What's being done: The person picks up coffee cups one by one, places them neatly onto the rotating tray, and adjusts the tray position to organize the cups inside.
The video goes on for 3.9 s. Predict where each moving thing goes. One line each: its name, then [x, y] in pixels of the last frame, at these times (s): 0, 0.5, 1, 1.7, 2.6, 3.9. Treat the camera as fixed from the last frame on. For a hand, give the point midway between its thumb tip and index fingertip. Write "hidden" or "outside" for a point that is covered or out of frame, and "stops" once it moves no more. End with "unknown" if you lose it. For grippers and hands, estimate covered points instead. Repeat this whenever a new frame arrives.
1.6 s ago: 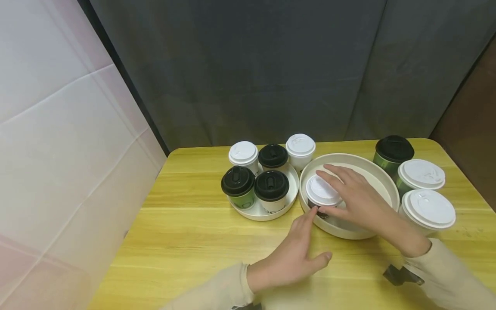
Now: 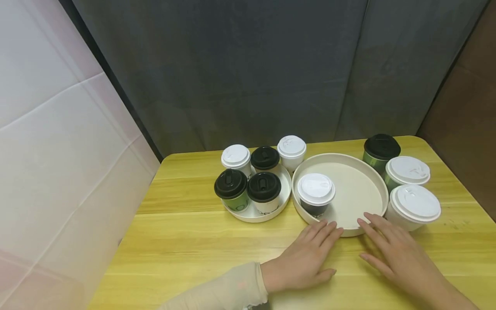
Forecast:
black cup with white lid: [315, 195] [315, 193] [310, 187] [306, 178] stops
right hand: [346, 237] [345, 237] [341, 238] [339, 238] [369, 218] [403, 197]

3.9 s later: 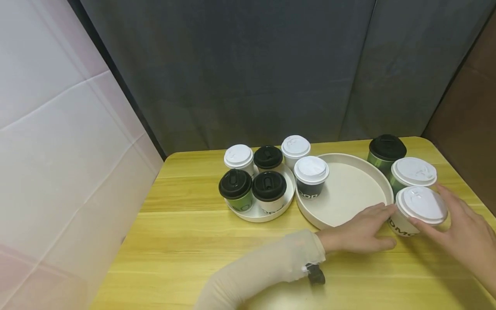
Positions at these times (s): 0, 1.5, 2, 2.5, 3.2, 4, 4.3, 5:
white lettered cup with white lid: [416, 211] [418, 205] [398, 199] [370, 199] [343, 198] [333, 201] stops
left hand: [385, 220] [387, 214] [369, 209] [345, 207] [318, 213] [309, 217] [307, 217] [303, 224]
right hand: [409, 199] [412, 192] [394, 188] [363, 189] [333, 193] [322, 197] [320, 198] [330, 199]

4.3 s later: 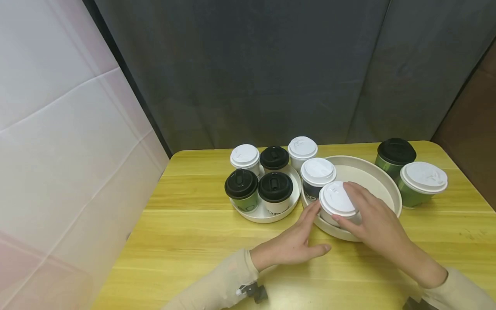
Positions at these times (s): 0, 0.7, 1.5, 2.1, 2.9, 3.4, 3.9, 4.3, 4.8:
black cup with white lid: [317, 178] [317, 178] [317, 178] [318, 176] [323, 164] [327, 161] stops
white lettered cup with white lid: [338, 204] [338, 205] [338, 205] [336, 203] [323, 193] [320, 188] stops
left hand: [314, 220] [309, 226] [346, 255] [342, 256] [322, 243] [314, 237] [308, 233] [310, 234] [351, 230]
right hand: [327, 200] [338, 202] [370, 229] [369, 230] [359, 233] [354, 235] [353, 236] [358, 232] [389, 199]

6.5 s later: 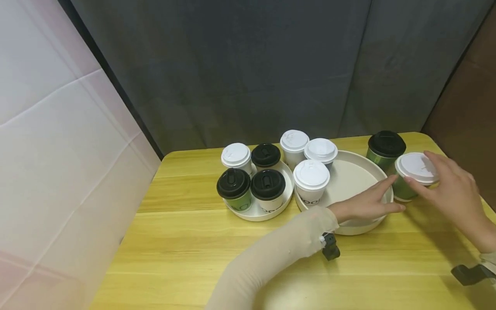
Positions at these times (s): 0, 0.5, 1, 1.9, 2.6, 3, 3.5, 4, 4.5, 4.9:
green cup with white lid: [413, 176] [420, 174] [413, 173] [381, 184] [353, 198] [348, 201] [345, 203] stops
left hand: [387, 188] [386, 186] [380, 187] [354, 202] [325, 221] [321, 222] [318, 224] unknown
right hand: [403, 165] [412, 160] [403, 161] [370, 180] [342, 197] [336, 199] [332, 200] [330, 199] [338, 195] [365, 200]

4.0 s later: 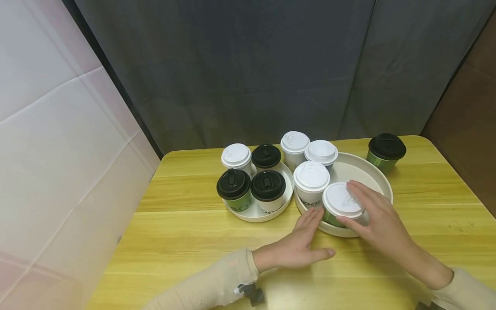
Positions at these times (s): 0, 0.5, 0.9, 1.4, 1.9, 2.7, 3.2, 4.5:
black cup with white lid: [322, 157] [322, 157] [322, 157] [322, 157] [322, 157] [331, 155] [340, 155] [348, 156]
white lettered cup with white lid: [312, 183] [312, 183] [312, 183] [312, 183] [311, 183] [310, 173] [312, 165] [317, 159]
green cup with white lid: [343, 205] [342, 205] [342, 205] [342, 205] [343, 205] [330, 201] [320, 194] [314, 188]
right hand: [330, 201] [338, 197] [365, 202] [366, 220] [370, 224] [366, 223] [361, 224] [367, 204]

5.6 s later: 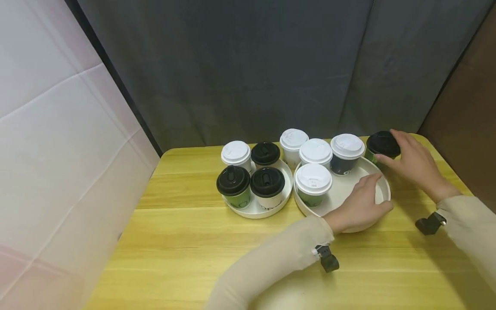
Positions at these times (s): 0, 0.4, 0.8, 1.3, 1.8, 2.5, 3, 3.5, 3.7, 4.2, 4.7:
green cup with black lid: [382, 149] [381, 149] [387, 150] [400, 145] [401, 145] [391, 155] [375, 173] [360, 193] [355, 198] [351, 202] [348, 202]
left hand: [373, 185] [373, 178] [370, 174] [379, 170] [378, 166] [369, 175] [356, 194] [342, 214] [338, 219] [333, 224] [329, 225]
right hand: [371, 142] [369, 141] [375, 141] [390, 131] [390, 131] [381, 143] [361, 166] [347, 189] [343, 195] [337, 200] [335, 200]

